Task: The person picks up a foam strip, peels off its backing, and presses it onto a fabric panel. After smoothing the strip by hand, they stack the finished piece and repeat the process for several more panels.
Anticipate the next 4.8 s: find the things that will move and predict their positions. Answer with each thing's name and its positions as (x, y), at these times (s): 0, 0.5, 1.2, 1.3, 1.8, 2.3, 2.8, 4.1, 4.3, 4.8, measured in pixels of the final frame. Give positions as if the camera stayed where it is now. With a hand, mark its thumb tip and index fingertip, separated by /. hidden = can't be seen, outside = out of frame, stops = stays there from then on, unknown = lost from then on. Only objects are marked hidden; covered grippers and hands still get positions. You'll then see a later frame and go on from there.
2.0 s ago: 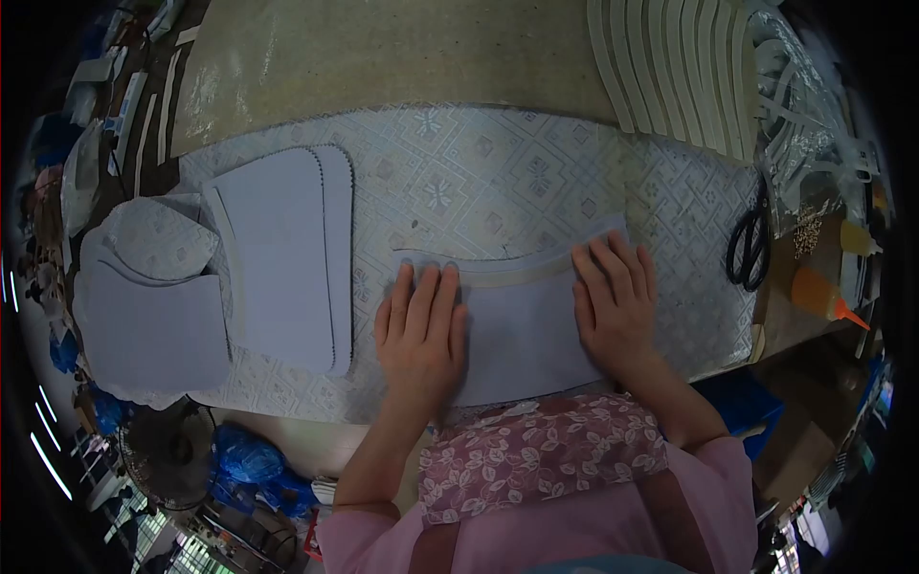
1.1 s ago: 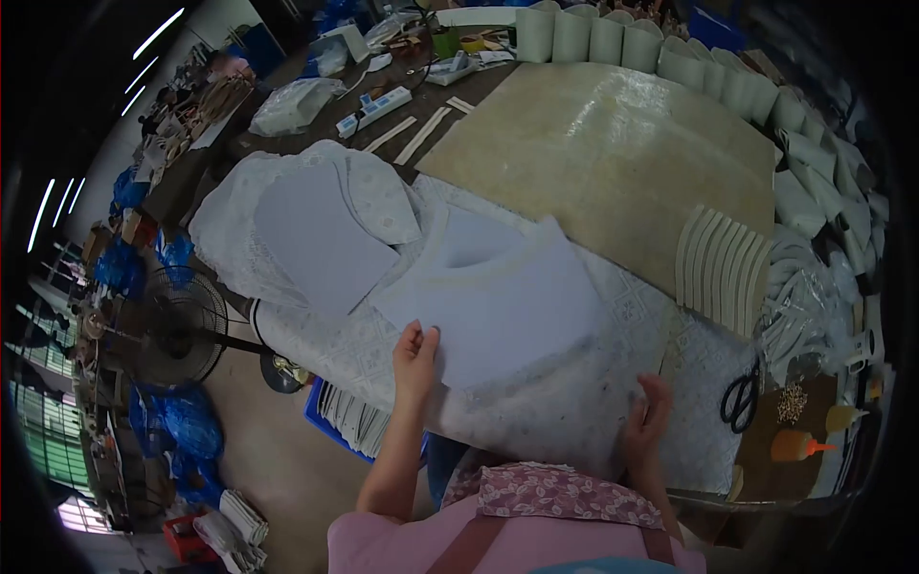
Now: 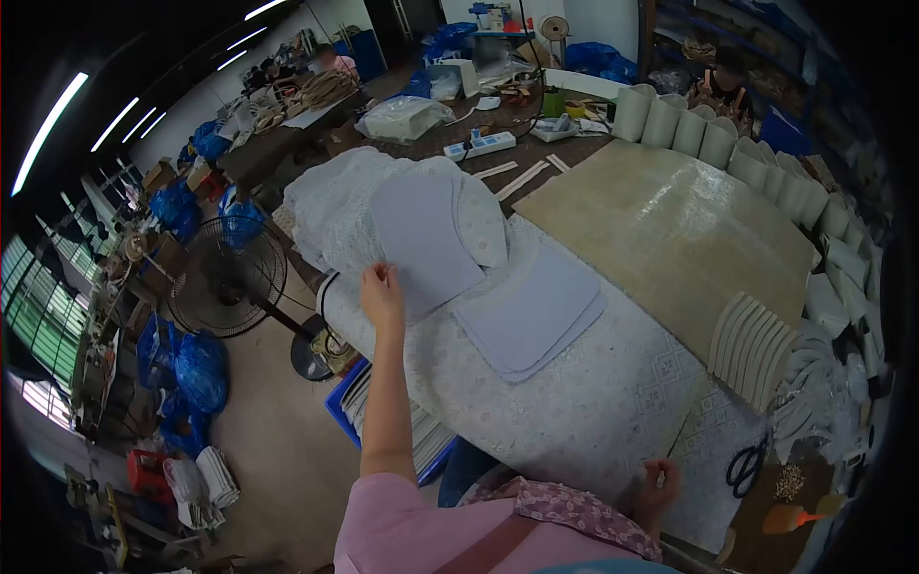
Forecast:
lavender fabric panel: (424, 244) (433, 238) (641, 410) (639, 413) (639, 426) (643, 421) (645, 419) (643, 409) stops
curved cream foam strip: (719, 329) (719, 329) (719, 329) (719, 329) (719, 329) (719, 329) (726, 320) (714, 363) (697, 388) (671, 391)
left hand: (396, 272)/(378, 267) (392, 263)/(382, 261) (629, 455)/(634, 461) (629, 478)/(632, 490) (710, 371)/(714, 353) (708, 373)/(712, 361) (710, 374)/(716, 367) (682, 325)/(669, 315) (653, 342)/(639, 330) (634, 351)/(620, 344)
right hand: (651, 466)/(652, 466) (665, 462)/(655, 470) (693, 409)/(702, 396) (653, 411)/(666, 387) (643, 414)/(652, 396) (644, 412)/(651, 399) (644, 413)/(651, 399) (699, 400)/(715, 387) (693, 409)/(705, 398) (677, 404)/(688, 387)

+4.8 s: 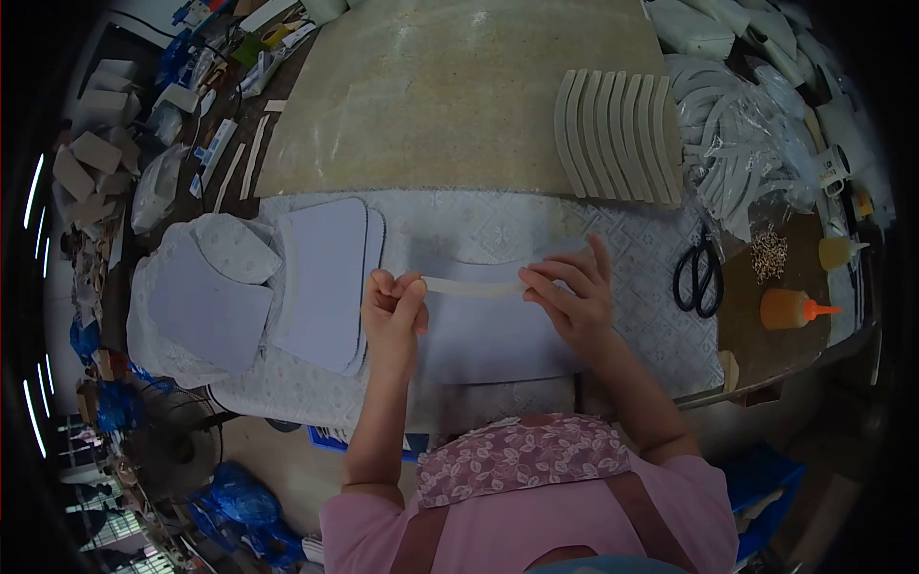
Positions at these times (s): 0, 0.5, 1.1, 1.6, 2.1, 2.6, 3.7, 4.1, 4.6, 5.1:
curved cream foam strip: (505, 288) (480, 280) (475, 274) (490, 272) (492, 273) (478, 273) (503, 274) (504, 274) (504, 274) (495, 270)
left hand: (416, 282)/(392, 290) (429, 315)/(427, 294) (447, 314)/(442, 281) (447, 310)/(447, 280) (448, 312)/(446, 280) (447, 307)/(443, 276) (447, 309)/(453, 278) (446, 308)/(453, 278) (445, 308)/(453, 278) (442, 309)/(426, 273)
right hand: (526, 297)/(523, 274) (506, 290)/(500, 273) (501, 288)/(494, 268) (501, 287)/(498, 269) (498, 288)/(495, 268) (502, 288)/(496, 269) (537, 320)/(543, 269) (536, 317)/(545, 265) (536, 314)/(545, 264) (542, 309)/(555, 257)

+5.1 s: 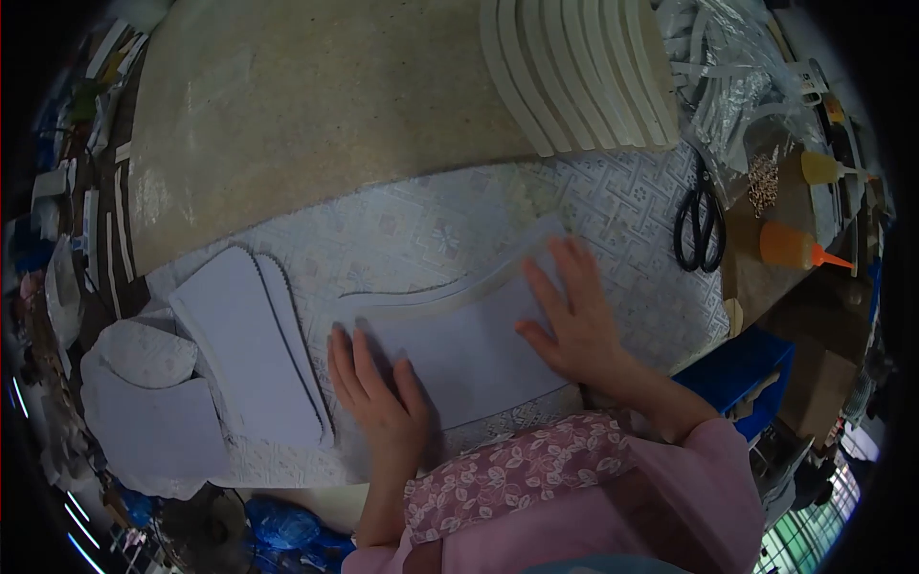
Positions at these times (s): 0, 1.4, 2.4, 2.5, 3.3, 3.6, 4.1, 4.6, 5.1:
lavender fabric panel: (462, 356) (453, 370) (449, 368) (453, 368) (453, 367) (452, 369) (456, 370) (459, 366) (443, 369)
curved cream foam strip: (452, 301) (439, 319) (423, 326) (432, 322) (437, 320) (435, 317) (442, 315) (436, 323) (418, 329)
left hand: (398, 362)/(361, 330) (408, 370)/(399, 338) (401, 370)/(380, 338) (402, 371)/(381, 339) (416, 368)/(395, 333) (476, 360)/(454, 315) (478, 354)/(462, 313) (444, 367)/(421, 329) (377, 365)/(357, 340)
right hand: (525, 322)/(531, 259) (497, 329)/(485, 286) (501, 326)/(484, 287) (500, 327)/(484, 287) (498, 329)/(475, 293) stops

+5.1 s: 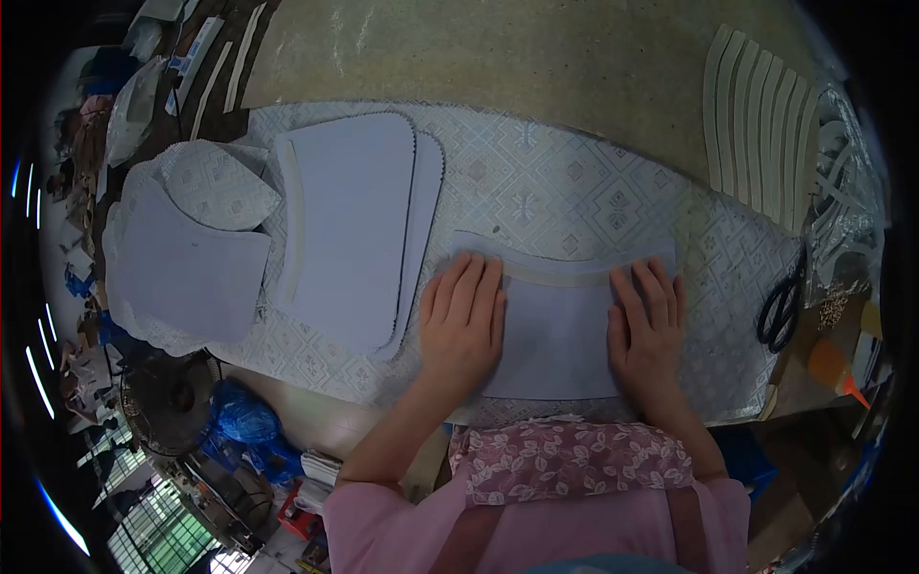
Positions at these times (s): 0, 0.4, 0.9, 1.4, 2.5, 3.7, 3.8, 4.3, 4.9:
lavender fabric panel: (557, 327) (552, 332) (548, 332) (544, 331) (566, 323) (342, 235) stops
lavender fabric panel: (187, 273) (187, 273) (187, 273) (187, 273) (187, 273) (188, 275) (191, 269) (187, 261) (549, 312)
curved cream foam strip: (559, 278) (555, 280) (553, 279) (547, 280) (569, 270) (291, 226) stops
left hand: (499, 295)/(494, 262) (509, 292)/(498, 262) (507, 286)/(498, 260) (503, 288)/(499, 263) (483, 359)/(462, 326) (238, 351)/(211, 355) (212, 333)/(186, 343) (196, 329)/(181, 333) (573, 400)/(588, 390)

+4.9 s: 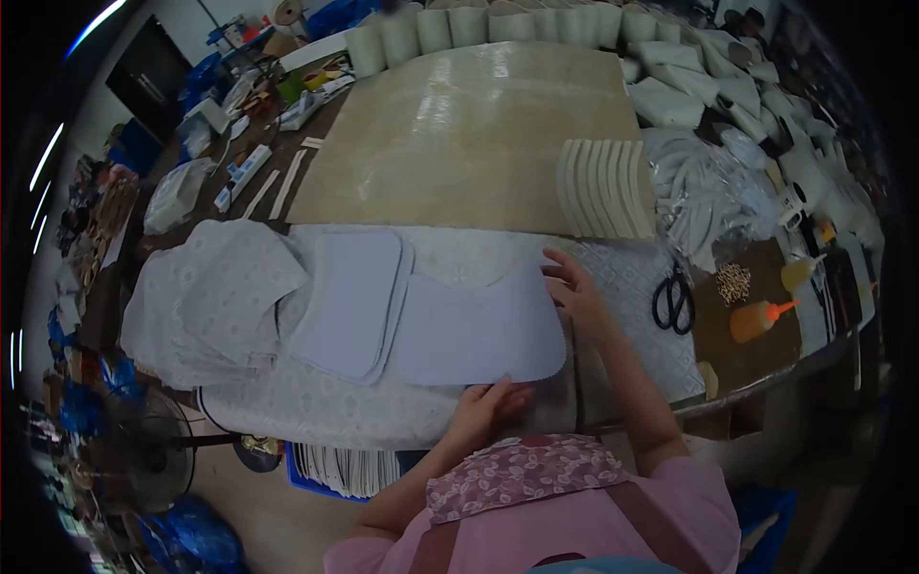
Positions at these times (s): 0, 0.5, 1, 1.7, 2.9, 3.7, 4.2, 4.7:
lavender fabric panel: (481, 330) (511, 343) (511, 343) (511, 343) (504, 362) (492, 364) stops
curved cream foam strip: (561, 188) (561, 186) (559, 183) (566, 203) (504, 319) (486, 326) stops
left hand: (507, 376)/(519, 376) (564, 246)/(564, 231) (575, 237)/(577, 227) (503, 195)/(504, 198) (475, 348)/(470, 319) (450, 340)/(448, 315) stops
right hand: (548, 283)/(542, 255) (598, 244)/(607, 228) (600, 249)/(606, 232) (598, 243)/(605, 223) (525, 310)/(520, 295) (500, 328)/(493, 313) stops

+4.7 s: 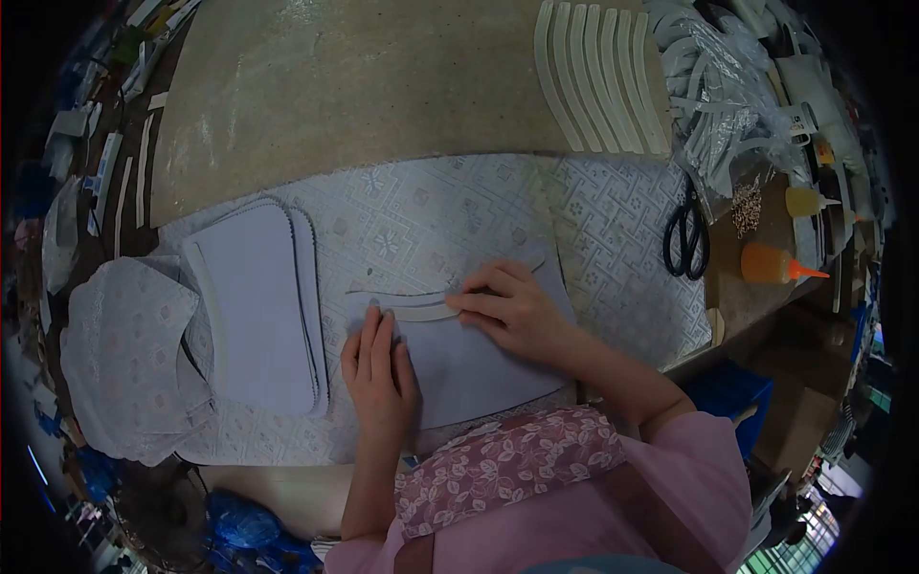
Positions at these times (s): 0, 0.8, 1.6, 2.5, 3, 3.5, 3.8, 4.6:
right hand: (466, 320)/(455, 302) (464, 318)/(450, 300) (466, 320)/(454, 302) (519, 321)/(517, 280) (514, 318)/(512, 276) (515, 315)/(508, 276) unknown

